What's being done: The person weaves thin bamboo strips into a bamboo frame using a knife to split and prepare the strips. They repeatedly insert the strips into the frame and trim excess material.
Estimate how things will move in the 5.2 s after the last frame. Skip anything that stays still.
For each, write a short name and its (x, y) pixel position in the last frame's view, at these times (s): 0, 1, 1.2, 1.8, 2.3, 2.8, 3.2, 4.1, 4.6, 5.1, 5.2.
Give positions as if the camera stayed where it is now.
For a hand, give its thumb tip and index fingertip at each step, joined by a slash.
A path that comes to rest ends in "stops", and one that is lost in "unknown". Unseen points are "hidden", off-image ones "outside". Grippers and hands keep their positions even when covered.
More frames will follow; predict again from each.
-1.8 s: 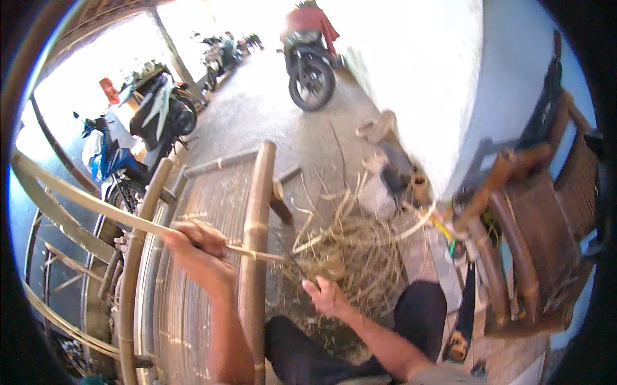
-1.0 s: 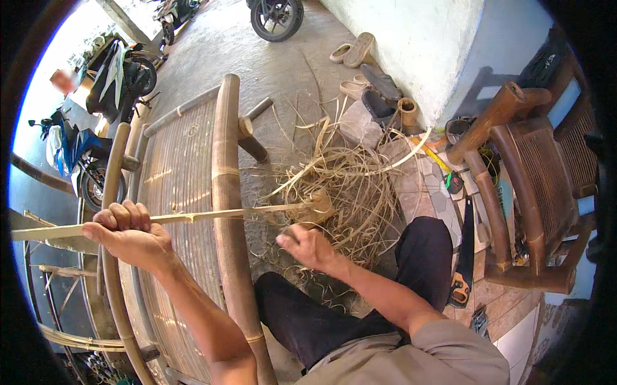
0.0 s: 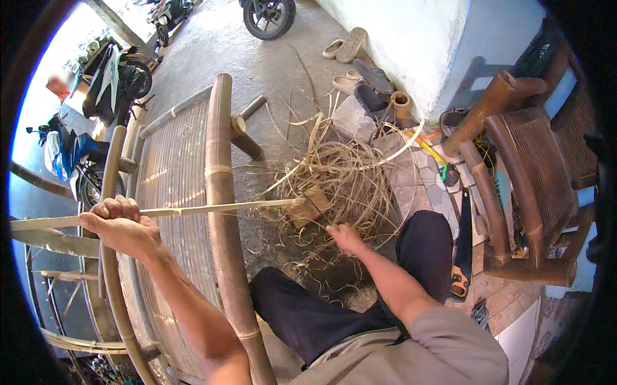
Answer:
long thin bamboo strip: (162, 212) (158, 252) (157, 251) (164, 226) (165, 221) (152, 225) (145, 240) (156, 245) (168, 216) (166, 214) (163, 220)
long knife with wooden handle: (320, 212) (245, 250) (265, 221) (279, 213) (311, 208) (321, 224) (280, 226) (264, 222) (299, 218) (312, 223) (325, 224)
left hand: (75, 221)/(108, 219) (63, 305)/(105, 276) (63, 302)/(105, 276) (51, 266)/(91, 252) (52, 256)/(89, 249) (56, 251)/(89, 243) (60, 264)/(92, 245) (56, 276)/(101, 266) (51, 234)/(87, 237) stops
right hand: (326, 229)/(336, 237) (256, 259)/(266, 251) (267, 244)/(279, 243) (282, 231)/(294, 229) (307, 220)/(317, 220) (328, 225)/(335, 234) (285, 240)/(294, 239) (265, 244)/(284, 243) (298, 228)/(309, 228) (323, 228)/(333, 229) (328, 229)/(339, 233)

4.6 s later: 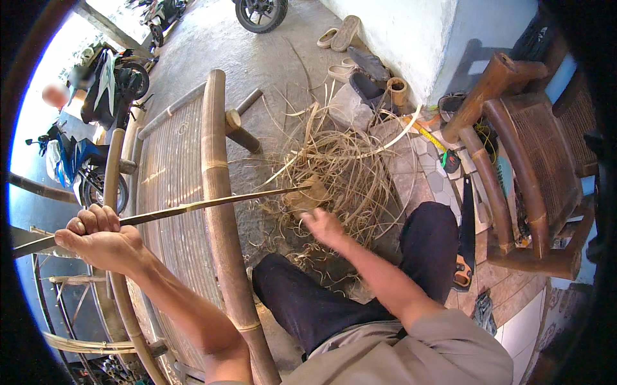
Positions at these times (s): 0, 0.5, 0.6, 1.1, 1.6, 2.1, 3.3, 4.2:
long thin bamboo strip: (162, 214) (161, 212) (158, 218) (133, 236) (119, 232) (146, 209) (165, 210) (168, 208)
long knife with wooden handle: (297, 209) (311, 214) (325, 214) (289, 215) (223, 210) (148, 209) (272, 202) (263, 205)
left hand: (53, 239)/(86, 239) (56, 237)/(85, 234) (57, 240)/(85, 236) (54, 227)/(92, 243) (51, 215)/(99, 216) (60, 189)/(101, 184) (49, 213)/(67, 208) (53, 213)/(65, 212)
right hand: (296, 219)/(308, 219) (322, 218)/(333, 219) (328, 219)/(339, 223) (298, 233)/(305, 224) (249, 252)/(261, 237) (245, 260)/(256, 235) (278, 214)/(297, 214) (291, 216)/(304, 214)

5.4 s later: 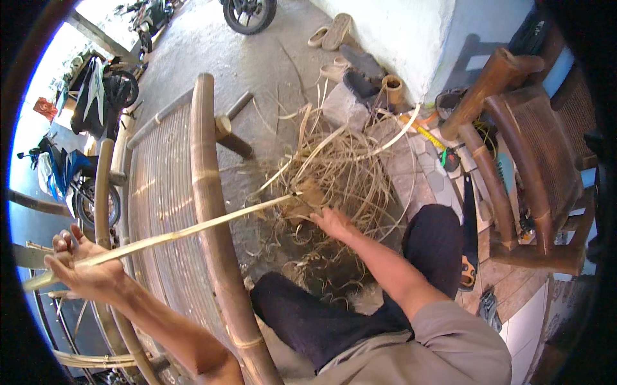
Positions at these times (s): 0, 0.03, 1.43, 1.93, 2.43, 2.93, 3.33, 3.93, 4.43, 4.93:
long thin bamboo strip: (154, 241) (154, 242) (157, 234) (161, 241) (162, 235) (156, 236) (158, 227) (160, 237) (164, 237) (158, 228)
long knife with wooden handle: (307, 202) (307, 202) (260, 225) (226, 220) (241, 217) (285, 201) (296, 209) (291, 217) (220, 225) (297, 203)
left hand: (45, 250)/(57, 250) (45, 251)/(59, 252) (73, 263)/(105, 244) (74, 276)/(113, 266) (69, 266)/(108, 261) (70, 262)/(106, 260) (70, 253)/(103, 248) (79, 263)/(109, 245) (79, 264)/(118, 258) (73, 249)/(108, 247)
right hand: (311, 215)/(323, 212) (313, 214)/(325, 211) (267, 240)/(279, 234) (242, 254)/(262, 246) (278, 232)/(294, 229) (291, 221)/(308, 222) (313, 217)/(325, 220) (297, 226)/(310, 226) (267, 241)/(286, 238) (297, 217)/(313, 222)

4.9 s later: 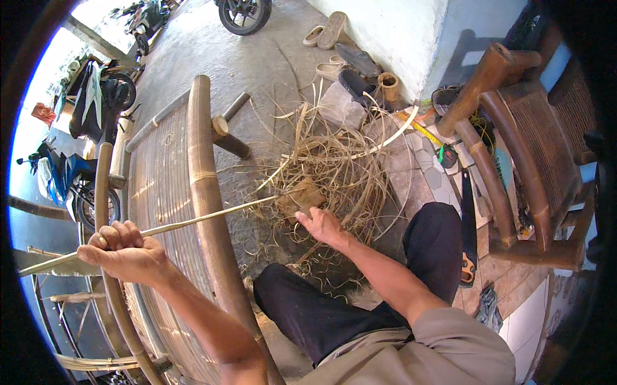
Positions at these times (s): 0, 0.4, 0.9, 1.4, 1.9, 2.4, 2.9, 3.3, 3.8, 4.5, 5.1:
long thin bamboo strip: (156, 230) (155, 219) (158, 218) (141, 262) (239, 255) (276, 211) (47, 149) (125, 201) (86, 248) (118, 285) (116, 268)
long knife with wooden handle: (294, 202) (289, 205) (303, 212) (315, 204) (242, 165) (249, 148) (317, 223) (310, 219) (274, 223) (172, 243) (194, 224)
left hand: (74, 252)/(108, 249) (72, 236)/(104, 237) (78, 234)/(103, 227) (88, 293)/(101, 288) (211, 309)/(222, 289) (268, 239)/(275, 238) unknown
right hand: (295, 216)/(311, 221) (306, 214)/(320, 218) (312, 226)/(322, 226) (319, 218)/(335, 233) (255, 180)/(255, 201) (281, 167)/(277, 191) (328, 248)/(332, 252) (323, 249)/(329, 236) (292, 255)/(298, 246) (217, 282)/(232, 262) (232, 261)/(246, 247)

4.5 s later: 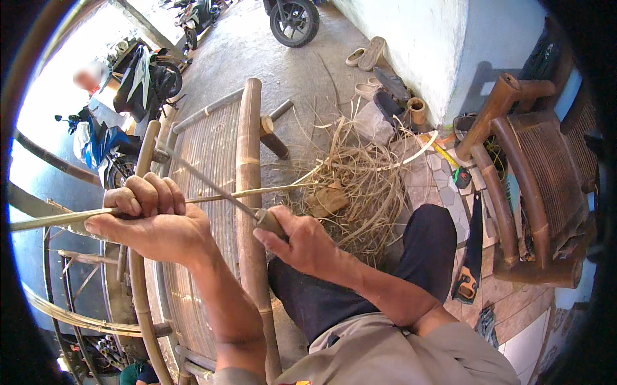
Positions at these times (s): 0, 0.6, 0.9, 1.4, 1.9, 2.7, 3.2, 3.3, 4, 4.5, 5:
long thin bamboo strip: (189, 200) (188, 191) (184, 195) (197, 197) (217, 196) (199, 199) (216, 202) (204, 205) (202, 203) (203, 206) (185, 200)
long knife with wooden handle: (227, 195) (245, 188) (278, 190) (291, 196) (246, 205) (332, 213) (206, 207) (266, 216) (297, 206) (328, 211) (341, 222)
left hand: (83, 229)/(135, 211) (80, 222)/(131, 210) (78, 222)/(128, 215) (91, 212)/(139, 200) (124, 207)/(168, 204) (111, 205)/(146, 213) (125, 208)/(163, 210) (124, 211)/(162, 214) (117, 208)/(152, 217) (116, 211)/(147, 215) (111, 215)/(139, 192)
right hand: (257, 230)/(270, 221) (270, 221)/(282, 215) (282, 214)/(293, 211) (296, 212)/(312, 213) (294, 224)/(304, 221) (329, 221)/(338, 222) (258, 235)/(268, 228) (271, 225)/(283, 223) (299, 221)/(311, 223) (326, 225)/(336, 224) (349, 229)/(356, 234)

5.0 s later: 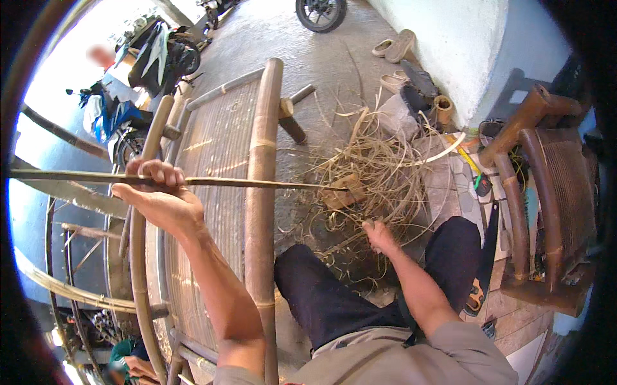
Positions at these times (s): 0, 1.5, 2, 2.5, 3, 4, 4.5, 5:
long thin bamboo strip: (191, 181) (197, 188) (205, 186) (203, 183) (174, 188) (176, 187) (208, 179) (193, 185)
long knife with wooden handle: (355, 217) (309, 198) (290, 208) (346, 206) (344, 204) (298, 192) (198, 194) (284, 188)
left hand: (106, 193)/(140, 169) (84, 203)/(128, 207) (82, 190)/(121, 202) (84, 185)/(119, 193) (89, 186)/(119, 184) (101, 167)/(143, 171) (120, 176)/(153, 140) (98, 189)/(143, 192)
right hand: (363, 224)/(369, 230) (306, 217)/(317, 213) (315, 214)/(325, 216) (356, 220)/(364, 218) (348, 222)/(353, 219) (310, 224)/(315, 210) (275, 251)/(282, 220) (296, 227)/(307, 217)

